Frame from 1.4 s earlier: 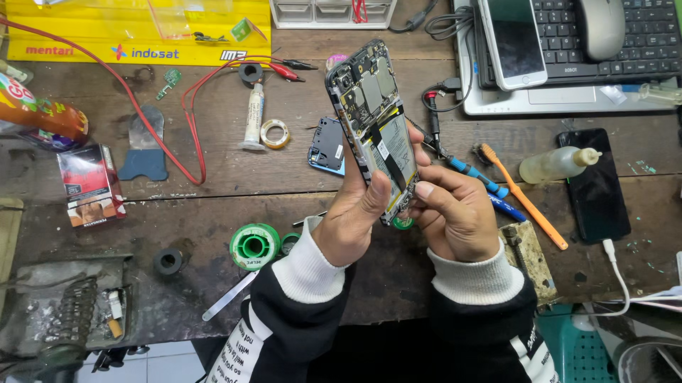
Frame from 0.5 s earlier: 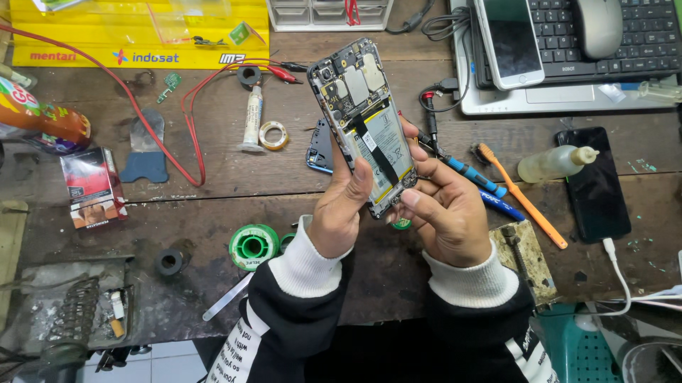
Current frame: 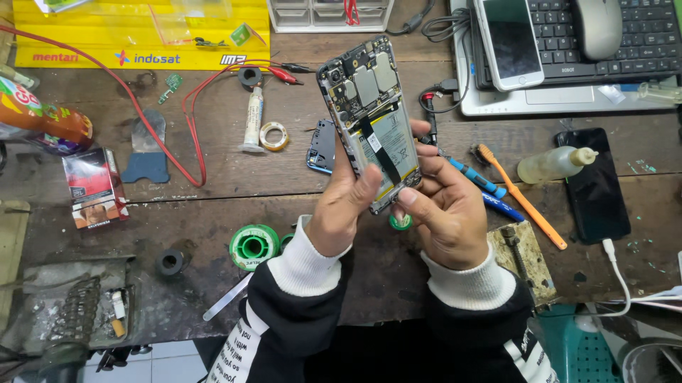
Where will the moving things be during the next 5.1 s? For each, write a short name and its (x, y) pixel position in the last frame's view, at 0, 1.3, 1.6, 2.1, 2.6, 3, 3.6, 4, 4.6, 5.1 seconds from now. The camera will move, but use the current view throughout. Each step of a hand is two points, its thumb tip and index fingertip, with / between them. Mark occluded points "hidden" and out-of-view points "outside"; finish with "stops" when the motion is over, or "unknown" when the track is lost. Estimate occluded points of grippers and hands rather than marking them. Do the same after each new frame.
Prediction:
opened smartphone with exposed battery and circuit board: (371, 123) (405, 127) (403, 127) (403, 129) (390, 118) (380, 107) (338, 147) (319, 147) stops
left hand: (372, 168)/(391, 120) (416, 187)/(418, 124) (410, 189)/(415, 124) (398, 191)/(394, 123) (405, 181)/(400, 123) (397, 178)/(388, 126) (325, 148)/(378, 137) (294, 139)/(355, 137) (302, 148)/(356, 137) (303, 133)/(317, 127)
right hand: (403, 194)/(409, 155) (416, 185)/(429, 153) (423, 182)/(433, 151) (415, 186)/(428, 148) (411, 188)/(426, 155) (411, 187)/(421, 148) (389, 204)/(410, 163) (380, 207)/(387, 180) (377, 215)/(381, 183) (377, 201)/(378, 193)

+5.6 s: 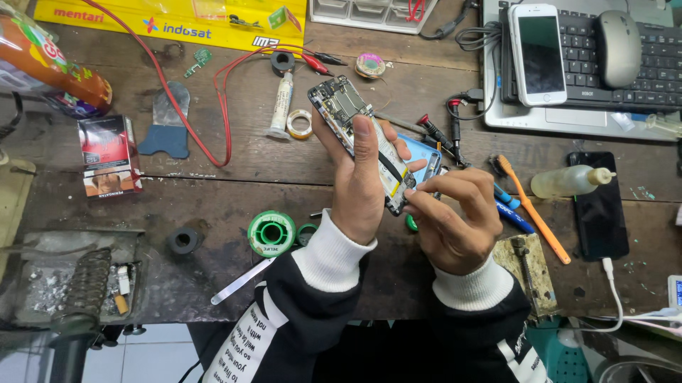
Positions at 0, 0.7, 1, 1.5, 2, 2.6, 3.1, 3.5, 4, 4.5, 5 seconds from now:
opened smartphone with exposed battery and circuit board: (362, 144) (367, 145) (367, 145) (367, 145) (367, 145) (374, 145) (370, 137) (388, 140) (421, 111) (426, 110) (389, 134)
left hand: (356, 122)/(341, 99) (369, 120)/(357, 103) (369, 119)/(355, 102) (362, 121)/(353, 101) (351, 121)/(354, 106) (347, 119)/(413, 140) (347, 125)/(420, 135) (385, 144)/(437, 141) (446, 182)/(431, 106) (444, 184)/(435, 107) (399, 130)/(404, 96)
right hand: (414, 202)/(407, 195) (423, 193)/(413, 197) (417, 193)/(405, 198) (421, 197)/(407, 201) (417, 193)/(406, 201) (420, 198)/(410, 208) (452, 210)/(450, 185) (437, 191)/(422, 185) (451, 175)/(448, 164) (452, 173)/(452, 163) (429, 176)/(427, 169)

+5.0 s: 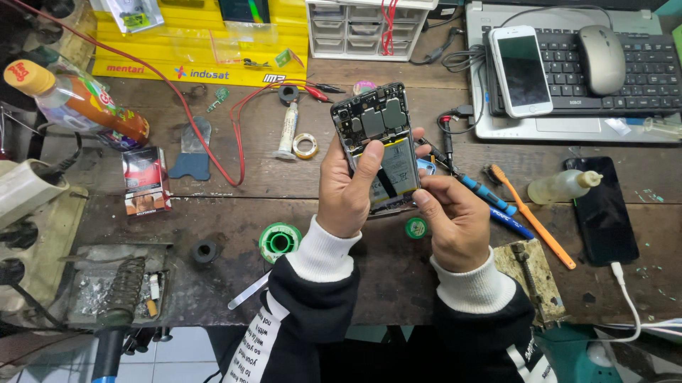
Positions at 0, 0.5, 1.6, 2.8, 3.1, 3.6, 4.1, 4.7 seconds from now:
opened smartphone with exposed battery and circuit board: (376, 149) (387, 154) (425, 173) (432, 176) (380, 150) (336, 129) (336, 132) (350, 138)
left hand: (380, 145)/(384, 116) (392, 146)/(396, 128) (422, 168)/(429, 154) (421, 177)/(427, 156) (374, 145)/(379, 123) (328, 135)/(322, 92) (334, 136)/(327, 92) (345, 140)/(344, 102)
right hand: (418, 185)/(416, 179) (453, 171)/(445, 163) (429, 158)/(450, 118) (418, 164)/(450, 123) (519, 142)/(525, 103) (487, 166)/(482, 157) (427, 164)/(420, 148) (425, 161)/(425, 157)

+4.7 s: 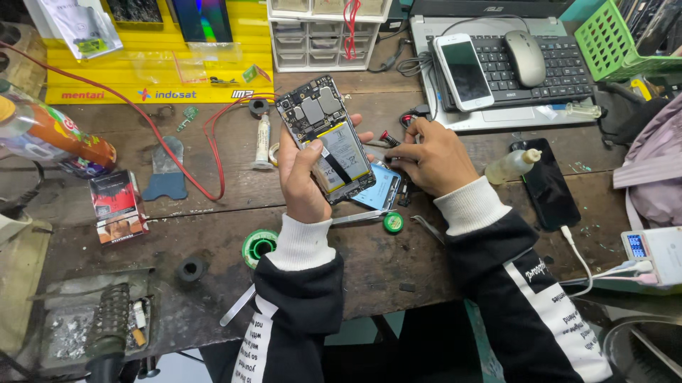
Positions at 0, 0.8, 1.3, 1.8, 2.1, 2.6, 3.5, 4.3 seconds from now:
opened smartphone with exposed battery and circuit board: (326, 139) (333, 139) (334, 137) (349, 146) (361, 150) (365, 152) (342, 138) (361, 150)
black flex ribbon cable: hidden hidden (395, 106) (437, 146) (410, 174) (429, 158) (366, 159) (376, 161)
left hand: (323, 140)/(317, 107) (331, 143)/(325, 107) (331, 136)/(318, 99) (347, 145)/(349, 116) (369, 154)/(368, 127) (390, 160)/(367, 125) (360, 141)/(333, 111) (370, 146)/(363, 122)
right hand: (393, 159)/(393, 155) (407, 156)/(411, 149) (415, 128)/(433, 122) (455, 130)/(460, 130) (406, 157)/(417, 143) (433, 130)/(439, 130) (381, 180)/(384, 189) (381, 169)/(384, 181)

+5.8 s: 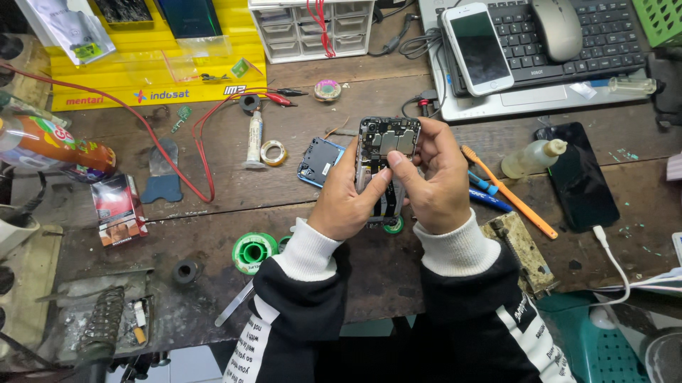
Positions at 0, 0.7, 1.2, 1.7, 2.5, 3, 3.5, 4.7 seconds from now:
opened smartphone with exposed battery and circuit board: (386, 168) (385, 171) (385, 171) (387, 171) (385, 171) (329, 148) stops
black flex ribbon cable: (390, 195) (390, 200) (390, 200) (391, 201) (390, 200) (351, 164) stops
left hand: (388, 169)/(390, 141) (386, 175)/(383, 138) (387, 175)/(388, 141) (387, 177)/(388, 146) (391, 175)/(388, 139) (339, 142)/(324, 115) (340, 140)/(323, 114) (342, 146)/(319, 116)
right hand: (390, 155)/(406, 122) (386, 156)/(406, 118) (388, 158)/(405, 122) (390, 156)/(404, 120) (387, 157)/(403, 119) (378, 173)/(367, 163) (365, 184)/(363, 173) (364, 184)/(356, 171)

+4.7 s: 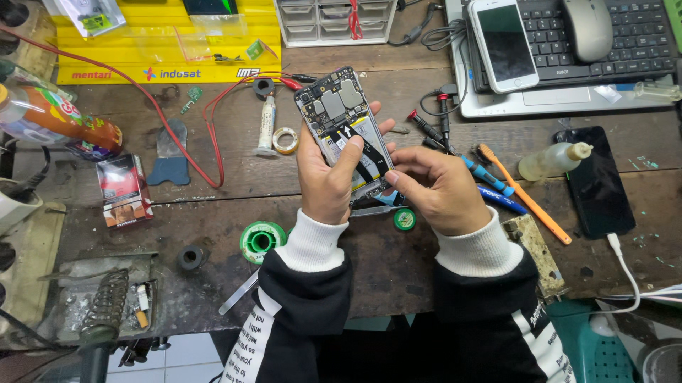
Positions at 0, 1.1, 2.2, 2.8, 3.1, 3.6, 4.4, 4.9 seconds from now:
black flex ribbon cable: (370, 152) (358, 150) (358, 150) (358, 152) (357, 151) (355, 151) (367, 148) (365, 135)
left hand: (363, 137)/(341, 104) (356, 135)/(332, 102) (358, 137)/(332, 100) (358, 137)/(334, 103) (356, 138)/(334, 104) (351, 136)/(327, 102) (364, 134)/(331, 94) (369, 146)/(327, 86)
right hand: (382, 178)/(375, 164) (379, 183)/(376, 178) (376, 183)/(378, 175) (377, 182)/(374, 179) (376, 180)/(373, 182) (376, 181)/(372, 178) (374, 184)/(392, 139) (387, 174)/(399, 134)

